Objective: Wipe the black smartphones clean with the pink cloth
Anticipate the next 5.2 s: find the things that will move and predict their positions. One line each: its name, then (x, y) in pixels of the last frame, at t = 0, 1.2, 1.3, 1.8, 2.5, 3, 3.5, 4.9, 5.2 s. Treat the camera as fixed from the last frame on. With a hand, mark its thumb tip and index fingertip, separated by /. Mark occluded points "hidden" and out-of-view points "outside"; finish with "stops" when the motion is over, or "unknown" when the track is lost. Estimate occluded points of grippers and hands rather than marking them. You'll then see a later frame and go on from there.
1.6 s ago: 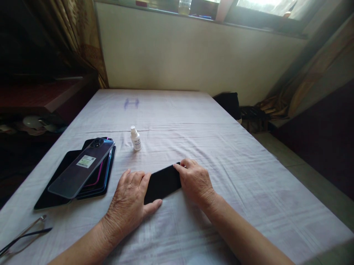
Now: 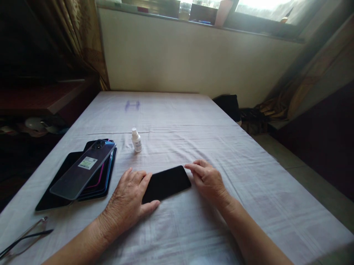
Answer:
black smartphone: (165, 184) (173, 173) (174, 174) (169, 167) (172, 154) (172, 154) (172, 154) (165, 168) (165, 168)
pink cloth: hidden (196, 162) (197, 162) (203, 166) (192, 175) (187, 177) (195, 180) (169, 151) (172, 157)
left hand: (155, 197)/(153, 175) (174, 204)/(163, 169) (177, 205)/(166, 170) (151, 194)/(166, 170) (181, 175)/(181, 178) (181, 172)/(177, 173) (180, 174)/(176, 166) (171, 199)/(160, 165) (173, 200)/(162, 164)
right hand: (193, 170)/(183, 167) (193, 157)/(192, 162) (194, 156)/(194, 163) (201, 153)/(201, 157) (196, 161)/(197, 164) (196, 168)/(189, 162) (188, 172)/(191, 173) (173, 154)/(166, 153) (174, 161)/(167, 159)

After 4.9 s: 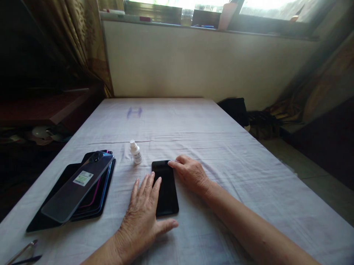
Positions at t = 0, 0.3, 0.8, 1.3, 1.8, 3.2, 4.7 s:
black smartphone: (165, 187) (165, 186) (168, 187) (166, 189) (162, 192) (162, 197) (163, 199)
pink cloth: (171, 162) (174, 169) (176, 180) (185, 176) (179, 185) (190, 183) (181, 191)
left hand: (173, 218)/(161, 179) (175, 221)/(163, 178) (171, 212)/(168, 177) (149, 222)/(169, 183) (152, 217)/(152, 183) (149, 213)/(155, 183) (151, 214)/(156, 183)
right hand: (175, 165)/(168, 165) (177, 175)/(168, 172) (181, 186)/(172, 183) (188, 182)/(181, 176) (182, 190)/(175, 183) (192, 190)/(183, 182) (184, 196)/(176, 189)

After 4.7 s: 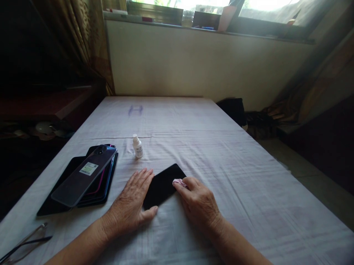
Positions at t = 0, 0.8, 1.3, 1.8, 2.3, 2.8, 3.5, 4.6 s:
pink cloth: (179, 183) (182, 180) (180, 181) (185, 179) (183, 181) (183, 181) (186, 178) (189, 176)
right hand: (182, 187)/(174, 181) (184, 186)/(177, 180) (182, 187)/(175, 181) (187, 185)/(179, 178) (185, 187)/(178, 180) (185, 186)/(178, 180) (188, 184)/(180, 178) (190, 182)/(183, 176)

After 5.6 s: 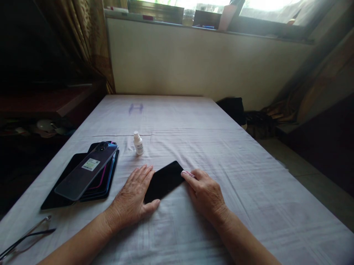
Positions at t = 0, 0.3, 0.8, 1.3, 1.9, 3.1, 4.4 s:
pink cloth: (187, 173) (179, 178) (181, 176) (181, 175) (186, 172) (182, 171) (176, 177)
left hand: (155, 198)/(155, 171) (155, 198)/(157, 171) (154, 198)/(157, 171) (155, 198)/(158, 171) (155, 198)/(158, 171) (151, 204)/(158, 175) (152, 205)/(159, 175)
right hand: (188, 178)/(181, 174) (182, 183)/(175, 177) (185, 181)/(177, 175) (185, 181)/(177, 175) (187, 179)/(179, 172) (184, 176)/(176, 172) (178, 183)/(170, 179)

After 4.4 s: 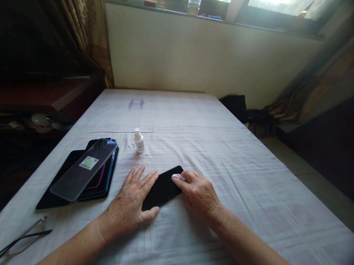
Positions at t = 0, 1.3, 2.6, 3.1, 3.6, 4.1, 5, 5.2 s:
black smartphone: (164, 188) (163, 188) (165, 196) (164, 198) (165, 201) (166, 201) stops
pink cloth: (178, 177) (177, 174) (187, 178) (183, 178) (182, 180) (180, 191) (182, 195) (187, 193)
left hand: (153, 205)/(160, 174) (154, 205)/(160, 175) (153, 219)/(155, 186) (154, 221)/(155, 187) (151, 222)/(157, 189) stops
right hand: (180, 183)/(172, 178) (180, 180)/(171, 176) (190, 186)/(181, 179) (183, 186)/(174, 181) (181, 186)/(173, 182) (182, 195)/(174, 190) (185, 202)/(175, 195) (188, 201)/(178, 194)

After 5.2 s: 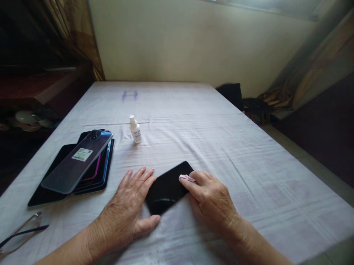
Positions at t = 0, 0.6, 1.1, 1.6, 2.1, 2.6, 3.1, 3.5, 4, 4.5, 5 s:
pink cloth: (187, 178) (182, 187) (190, 185) (194, 186) (189, 191) (185, 187) (178, 181) (177, 183) (174, 182) (173, 180) (175, 186)
right hand: (189, 185)/(178, 180) (186, 191)/(176, 188) (194, 193)/(183, 187) (196, 195)/(185, 188) (190, 200)/(179, 192) (185, 198)/(176, 190) (180, 187)/(171, 183) (177, 190)/(170, 185) (176, 189)/(167, 184) (176, 187)/(165, 180) (178, 194)/(168, 185)

